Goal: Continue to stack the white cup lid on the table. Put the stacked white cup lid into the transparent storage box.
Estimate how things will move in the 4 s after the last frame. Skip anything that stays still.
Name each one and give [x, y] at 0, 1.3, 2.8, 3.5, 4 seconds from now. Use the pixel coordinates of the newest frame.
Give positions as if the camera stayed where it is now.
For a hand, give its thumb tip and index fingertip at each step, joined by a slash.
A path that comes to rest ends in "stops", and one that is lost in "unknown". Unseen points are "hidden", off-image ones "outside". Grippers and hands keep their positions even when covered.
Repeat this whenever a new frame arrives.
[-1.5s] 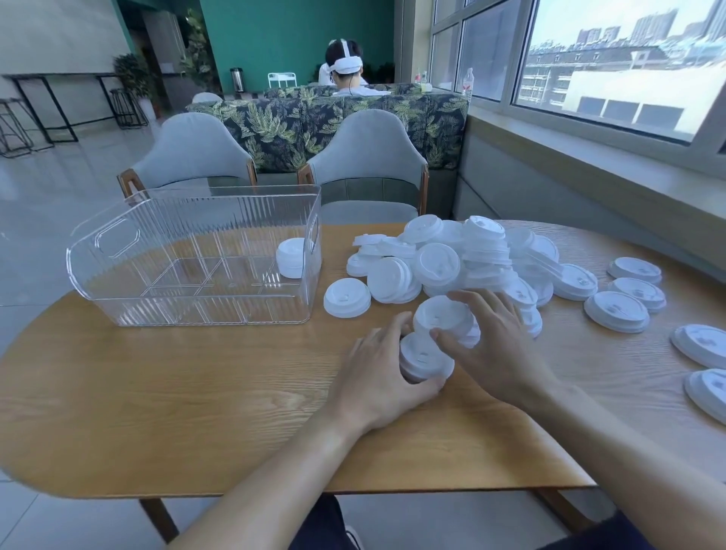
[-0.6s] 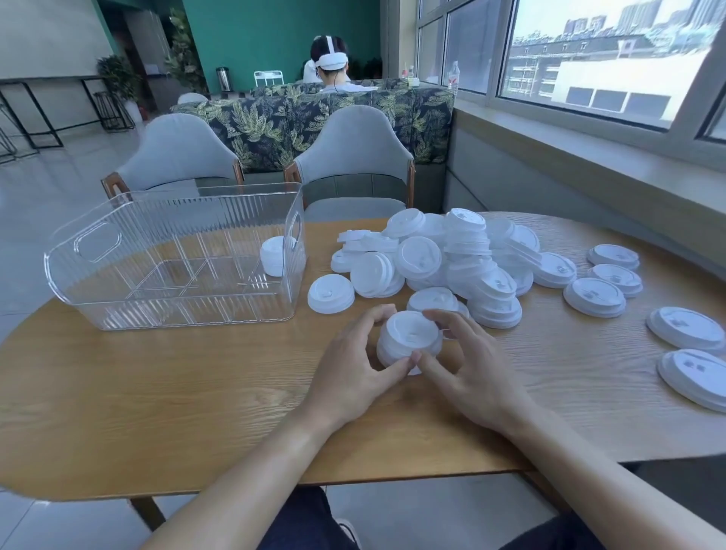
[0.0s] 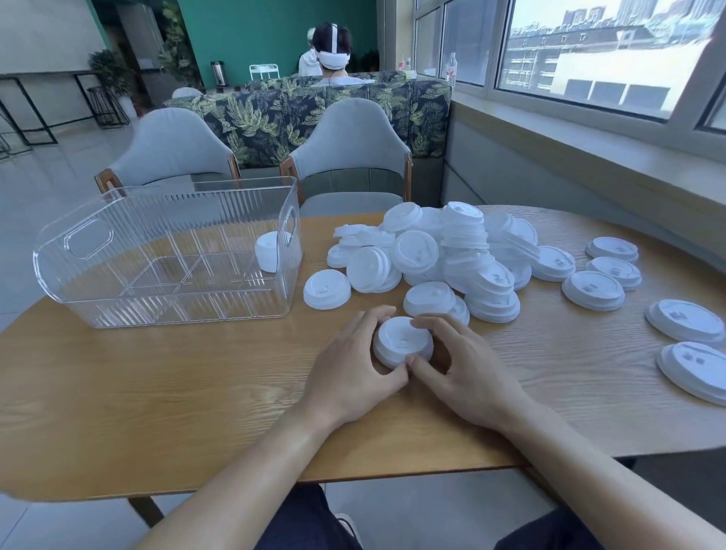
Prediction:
white cup lid: [403, 338] [403, 339] [251, 234] [275, 240] [274, 240]
left hand: [411, 364]/[396, 309] [417, 367]/[390, 314] [257, 252]/[240, 220] [276, 255]/[271, 231] [279, 256]/[268, 223]
right hand: [410, 356]/[413, 322] [414, 346]/[417, 324] [371, 360]/[371, 357] [365, 345]/[368, 353] [369, 358]/[369, 353]

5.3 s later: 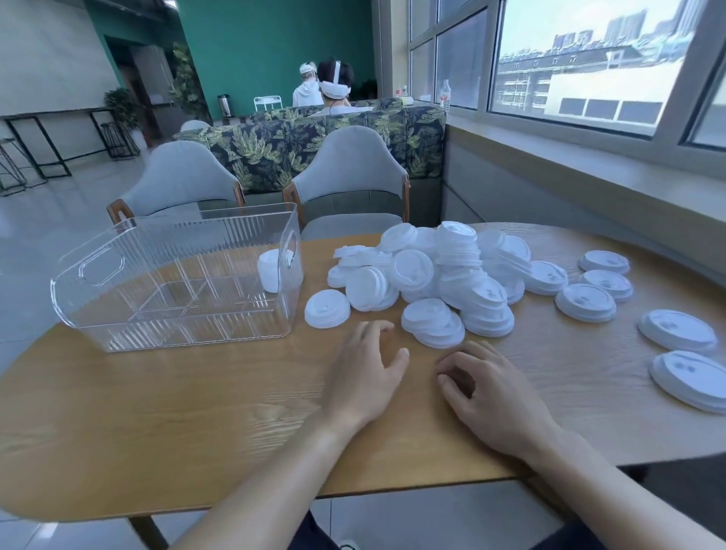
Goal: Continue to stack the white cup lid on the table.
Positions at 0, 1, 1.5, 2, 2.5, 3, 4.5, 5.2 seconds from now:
white cup lid: [425, 315] [424, 313] [399, 337] [385, 351] [386, 351] [386, 352] [386, 339] [428, 367]
white cup lid: [441, 332] [441, 332] [441, 332] [441, 332] [436, 326] [439, 348] [429, 371] [435, 389]
left hand: [405, 346]/[392, 324] [440, 311]/[411, 302] [409, 342]/[390, 320] [389, 357]/[376, 328] [393, 361]/[379, 317] [392, 365]/[380, 319] [400, 355]/[378, 317] [431, 385]/[425, 330]
right hand: [441, 380]/[441, 382] [461, 346]/[459, 343] [463, 348]/[463, 335] [458, 343]/[458, 322] [436, 335]/[439, 309] [421, 358]/[445, 319] [418, 396]/[426, 343] [465, 345]/[445, 344]

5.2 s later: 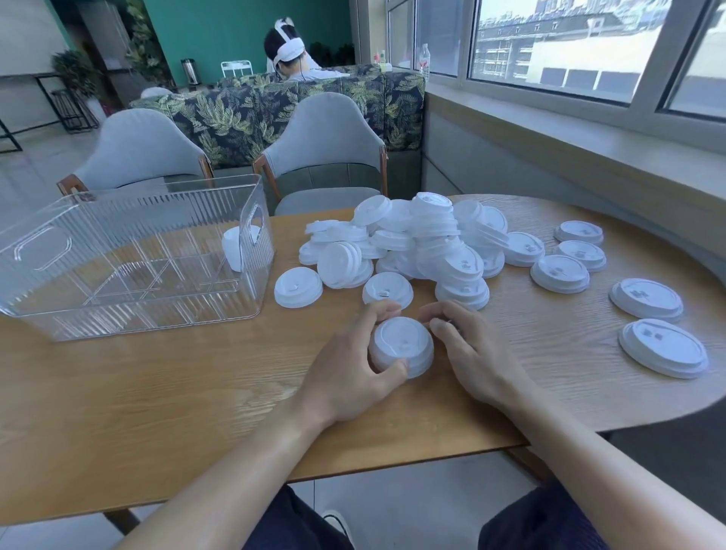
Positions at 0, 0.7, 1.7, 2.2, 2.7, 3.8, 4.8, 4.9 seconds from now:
white cup lid: [402, 344] [401, 348] [382, 335] [345, 317] [337, 310] [378, 326] [383, 337] [382, 337]
white cup lid: [388, 289] [388, 289] [388, 289] [384, 290] [385, 298] [392, 353] hidden hidden
left hand: [404, 362]/[398, 306] [405, 369]/[399, 317] [401, 360]/[383, 309] [361, 339]/[342, 295] [351, 329]/[329, 289] [395, 351]/[369, 290] [396, 364]/[380, 314] [395, 362]/[383, 314]
right hand: [439, 320]/[418, 320] [426, 335]/[407, 326] [424, 317]/[419, 302] [379, 302]/[400, 272] [376, 308]/[395, 267] [426, 324]/[420, 300] [404, 331]/[395, 314] [404, 331]/[395, 315]

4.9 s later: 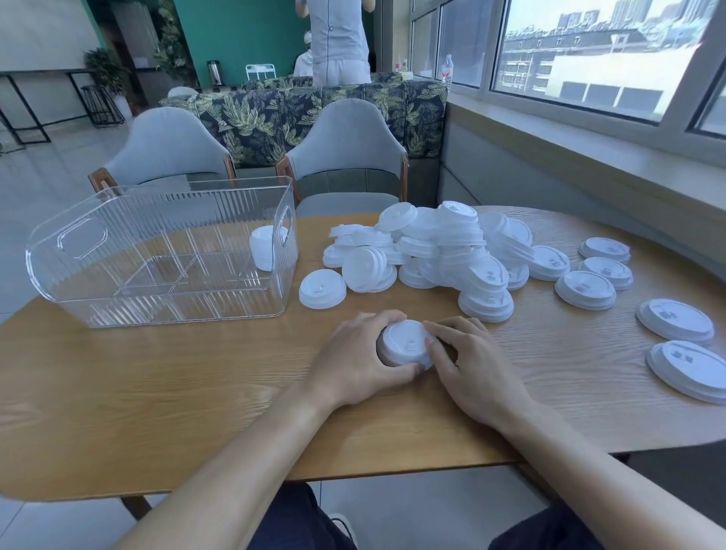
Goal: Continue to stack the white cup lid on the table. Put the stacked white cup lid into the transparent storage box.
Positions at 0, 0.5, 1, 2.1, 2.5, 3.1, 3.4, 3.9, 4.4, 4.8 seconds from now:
white cup lid: [406, 342] [409, 343] [385, 336] [247, 226] [266, 230] stops
left hand: [420, 368]/[408, 320] [425, 369]/[407, 309] [406, 361]/[379, 316] [257, 241]/[241, 217] [274, 246]/[262, 224] [276, 251]/[265, 224] [276, 251]/[261, 221] [244, 217]/[241, 216] [310, 287]/[303, 310] [361, 336]/[354, 345]
right hand: [429, 338]/[421, 322] [431, 334]/[423, 326] [432, 335]/[424, 336] [353, 308]/[352, 317] [348, 302]/[348, 311] [347, 302]/[346, 309] [350, 302]/[349, 312] [361, 324]/[361, 327] [394, 352]/[391, 353] [428, 360]/[422, 358]

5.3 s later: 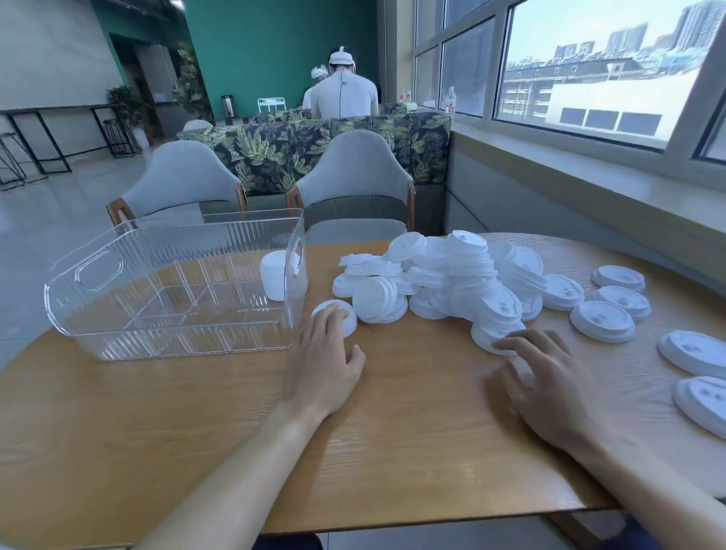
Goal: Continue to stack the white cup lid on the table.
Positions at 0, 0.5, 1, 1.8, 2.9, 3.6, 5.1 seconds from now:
white cup lid: [336, 315] [340, 316] [343, 318] [361, 331] [379, 362] [424, 359] [432, 375]
white cup lid: [500, 303] [500, 303] [502, 307] [501, 334] [441, 379] [448, 389] hidden
left hand: [354, 344]/[345, 311] [351, 322]/[328, 293] [357, 324]/[329, 292] [381, 344]/[355, 300] [387, 382]/[375, 329] [442, 382]/[411, 328] [459, 406]/[426, 340]
right hand: [505, 370]/[497, 352] [500, 322]/[515, 296] [486, 310]/[526, 276] [486, 351]/[513, 307] [447, 407]/[445, 347] [468, 372]/[456, 337] [458, 370]/[447, 350]

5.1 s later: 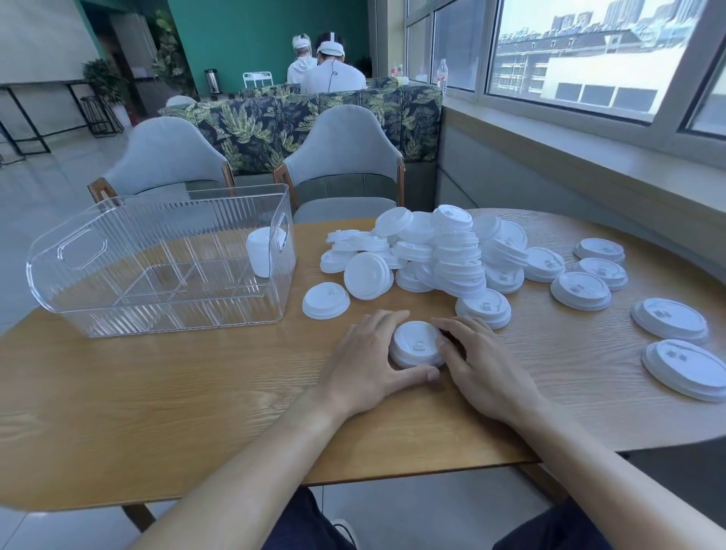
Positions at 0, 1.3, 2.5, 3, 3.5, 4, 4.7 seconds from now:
white cup lid: [416, 344] [418, 343] [419, 346] [420, 345] [429, 362] hidden hidden
white cup lid: [326, 301] [338, 305] [348, 314] [387, 316] [417, 337] stops
left hand: [440, 370]/[410, 311] [347, 311]/[331, 280] [362, 326]/[331, 286] [401, 334]/[372, 288] [436, 358]/[412, 310] [442, 362]/[414, 318] [442, 366]/[412, 327]
right hand: [440, 338]/[431, 320] [408, 368]/[424, 316] [411, 371]/[428, 314] [418, 358]/[432, 309] [446, 329]/[437, 308] [441, 333]/[431, 318] [437, 338]/[429, 321]

